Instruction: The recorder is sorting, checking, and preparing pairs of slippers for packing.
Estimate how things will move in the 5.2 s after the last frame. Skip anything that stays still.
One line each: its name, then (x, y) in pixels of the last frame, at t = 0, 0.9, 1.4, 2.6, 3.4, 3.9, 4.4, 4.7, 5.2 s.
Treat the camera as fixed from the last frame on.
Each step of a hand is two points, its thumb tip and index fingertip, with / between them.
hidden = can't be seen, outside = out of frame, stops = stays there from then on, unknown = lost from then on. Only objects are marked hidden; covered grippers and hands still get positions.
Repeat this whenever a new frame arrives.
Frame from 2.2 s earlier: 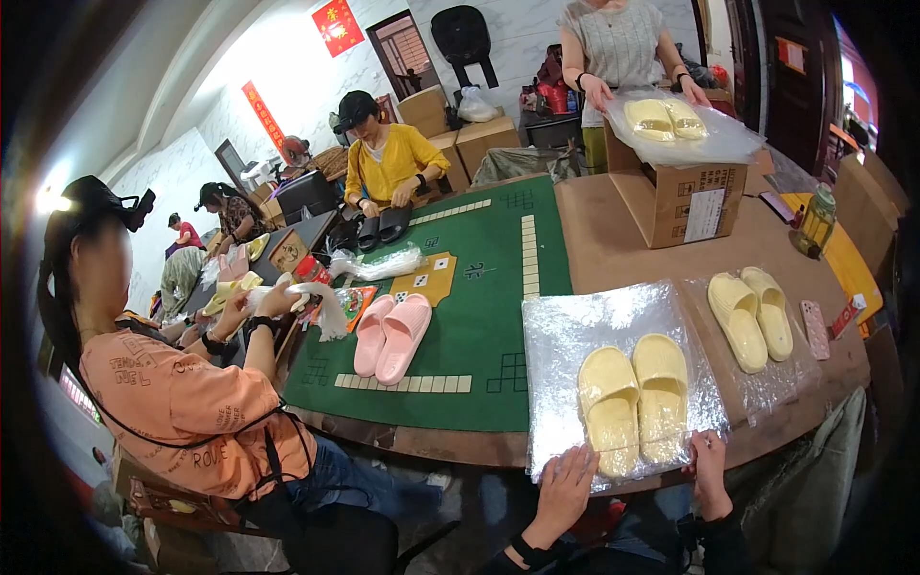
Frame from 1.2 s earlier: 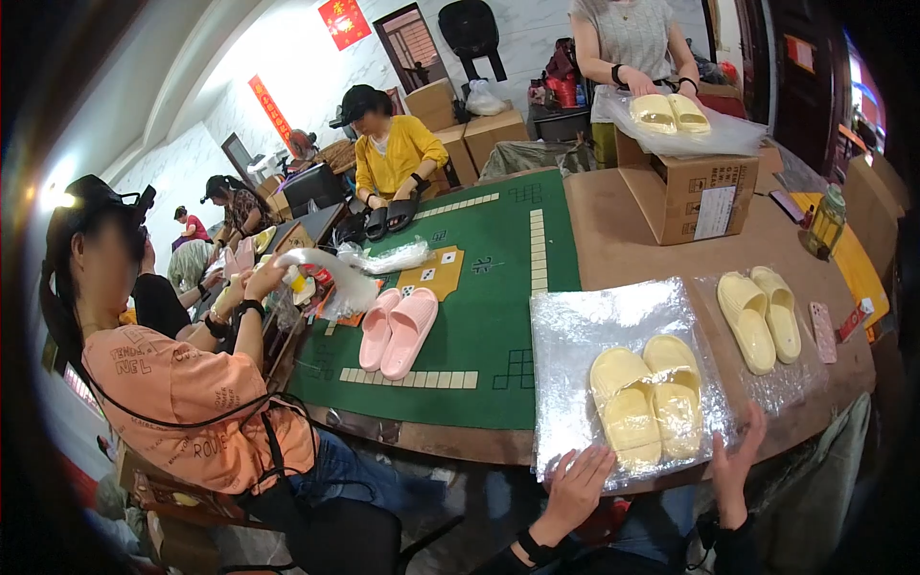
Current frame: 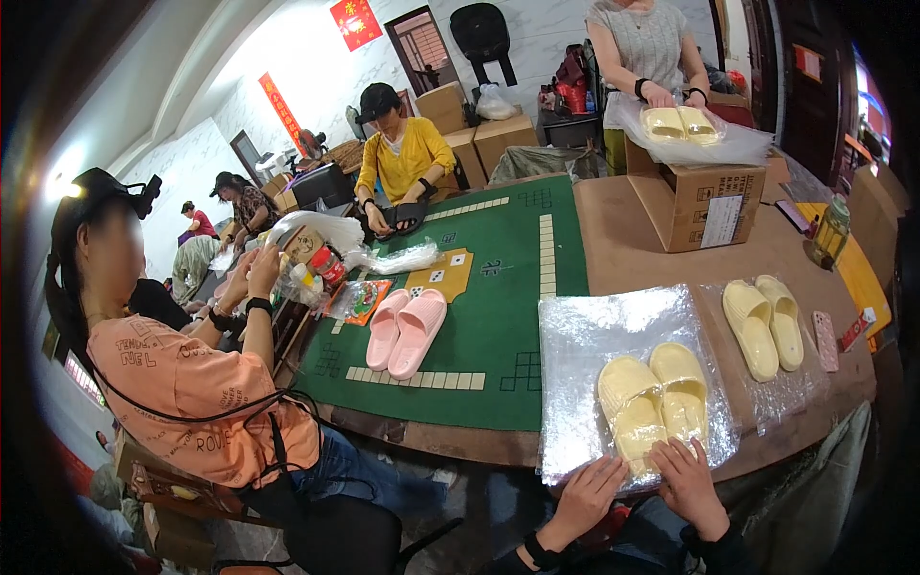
pair of yellow slippers in a clear plastic bag: (654, 407) (654, 406) (653, 407) (660, 405) (657, 406) (657, 409) (643, 396) (636, 401) (640, 404)
left hand: (612, 486)/(625, 464) (615, 486)/(626, 464) (614, 486)/(625, 465) (627, 493)/(638, 471) (610, 478)/(610, 465) (601, 472)/(609, 464) (559, 448)/(572, 441) (555, 454)/(572, 447) (555, 453)/(583, 444)
right hand: (664, 486)/(655, 456) (660, 488)/(654, 458) (660, 488)/(653, 460) (653, 486)/(642, 464) (640, 482)/(636, 461) (638, 486)/(627, 465) (690, 457)/(721, 413) (682, 447)/(680, 437) (680, 441)/(669, 446)

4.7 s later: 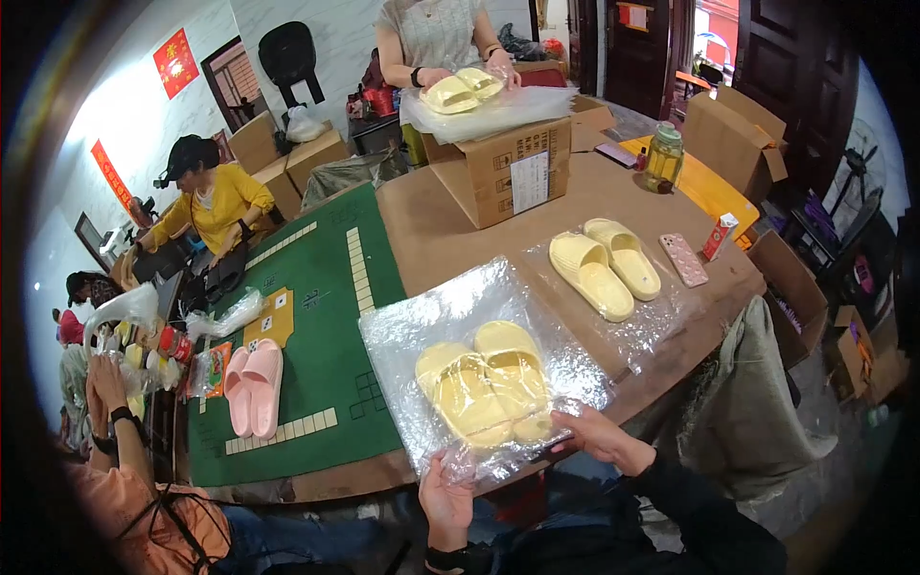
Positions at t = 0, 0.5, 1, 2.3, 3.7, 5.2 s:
pair of yellow slippers in a clear plastic bag: (486, 385) (492, 387) (504, 382) (541, 318) (577, 287) (602, 267)
left hand: (429, 461)/(443, 449) (429, 461)/(454, 442) (463, 456)/(482, 442) (522, 477)/(506, 451) (531, 476)/(519, 441) unknown
right hand: (554, 413)/(551, 401) (551, 407)/(544, 414) (554, 401)/(553, 410) (583, 361)/(579, 354) (615, 319)/(615, 313) (634, 306)/(634, 292)

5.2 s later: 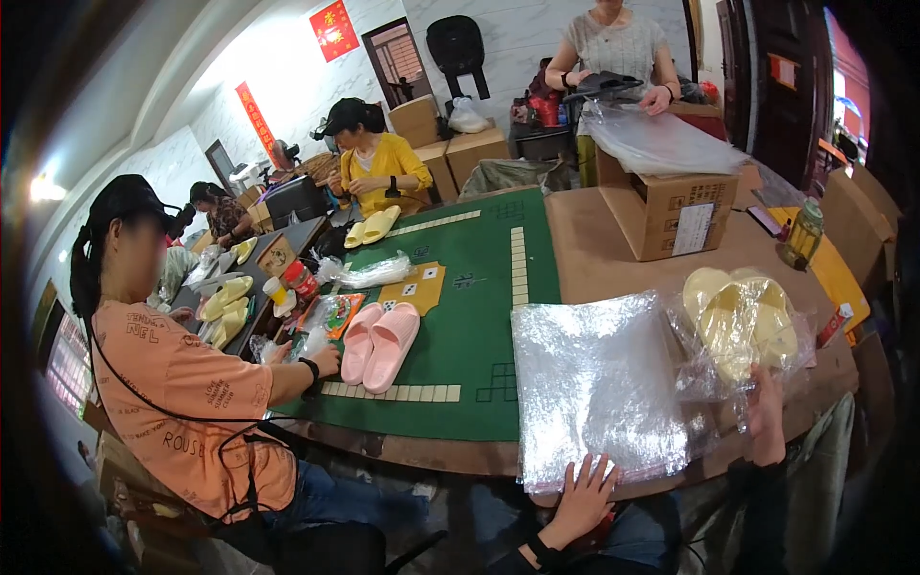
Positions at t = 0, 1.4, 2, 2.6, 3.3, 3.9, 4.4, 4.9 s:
pair of yellow slippers in a clear plastic bag: (739, 325) (747, 311) (648, 393) (633, 394) (626, 389) (641, 385) (640, 382) (653, 387)
right hand: (755, 369)/(757, 357) (756, 356)/(757, 349) (678, 429)/(677, 422) (698, 415)/(694, 421) (697, 416)/(697, 418) (696, 400)/(696, 396) (697, 426)/(681, 420) (679, 432)/(671, 428)

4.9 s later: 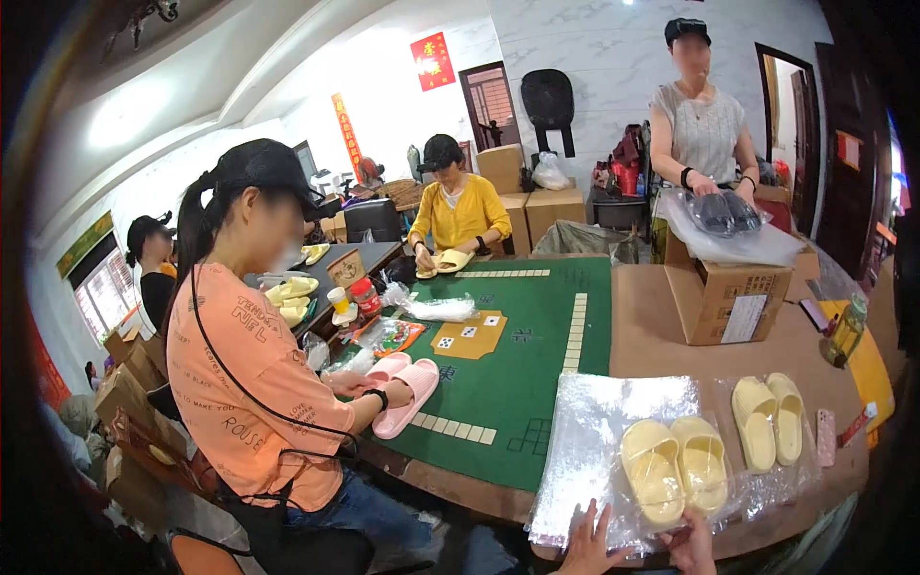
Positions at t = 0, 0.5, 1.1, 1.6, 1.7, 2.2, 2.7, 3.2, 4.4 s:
pair of yellow slippers in a clear plastic bag: (674, 467) (676, 471) (674, 476) (674, 474) (675, 474) (681, 468) (724, 416) (753, 388) (754, 385)
left hand: (627, 551)/(608, 510) (616, 553)/(612, 521) (613, 563)/(609, 532) (616, 561)/(610, 532) (617, 561)/(610, 531) (612, 557)/(609, 522) (607, 554)/(604, 524) (605, 549)/(601, 514) (570, 466)/(578, 452)
right hand: (687, 513)/(681, 508) (685, 514)/(667, 510) (672, 537)/(677, 524) (673, 532)/(685, 516) (677, 530)/(687, 514) (693, 518)/(699, 501) (741, 461)/(751, 444) (773, 423)/(777, 425) (577, 560)/(584, 536)

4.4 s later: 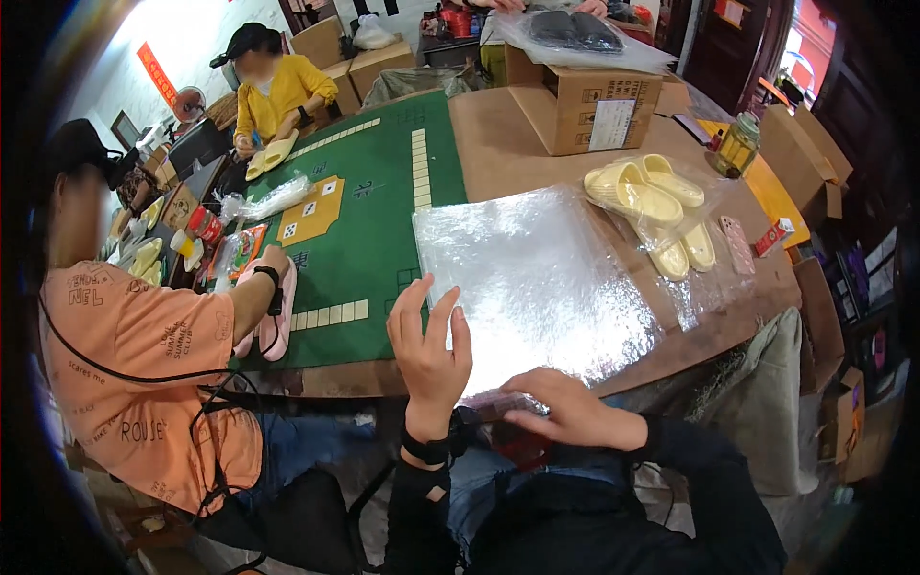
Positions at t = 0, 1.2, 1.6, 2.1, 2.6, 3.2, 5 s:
left hand: (452, 312)/(454, 292) (517, 397)/(519, 382) (530, 393)/(546, 374) (559, 376)/(563, 366) (548, 380)/(546, 372) (184, 360)/(263, 496) (602, 405)/(604, 352)
right hand: (513, 420)/(507, 389) (531, 409)/(527, 392) (511, 374)/(502, 356) (490, 369)/(477, 354) (478, 372)/(472, 365) (438, 441)/(401, 416) (480, 311)/(472, 292)

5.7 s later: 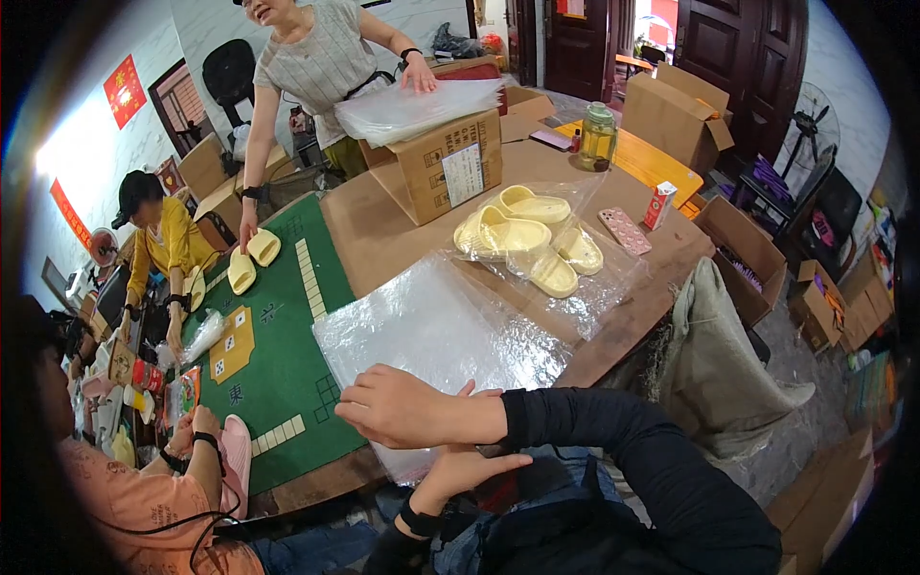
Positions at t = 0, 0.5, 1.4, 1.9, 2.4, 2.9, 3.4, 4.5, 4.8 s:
pair of pink slippers: (233, 463) (233, 463) (233, 463) (233, 463) (271, 414) (294, 421) (432, 384) (444, 377) (450, 373)
left hand: (522, 455)/(509, 403) (525, 446)/(490, 389) (424, 400)/(411, 373) (317, 424)/(296, 414) (289, 418)/(272, 403) (295, 424)/(288, 419) (420, 393)/(423, 386) (478, 464)/(464, 449) (492, 468)/(474, 446)
right hand: (361, 425)/(349, 412) (373, 407)/(359, 389) (411, 350)/(405, 345) (491, 435)/(480, 422) (488, 449)/(478, 436) (487, 450)/(468, 436) (483, 455)/(471, 439) (462, 399)/(463, 384) (465, 387)/(470, 376)

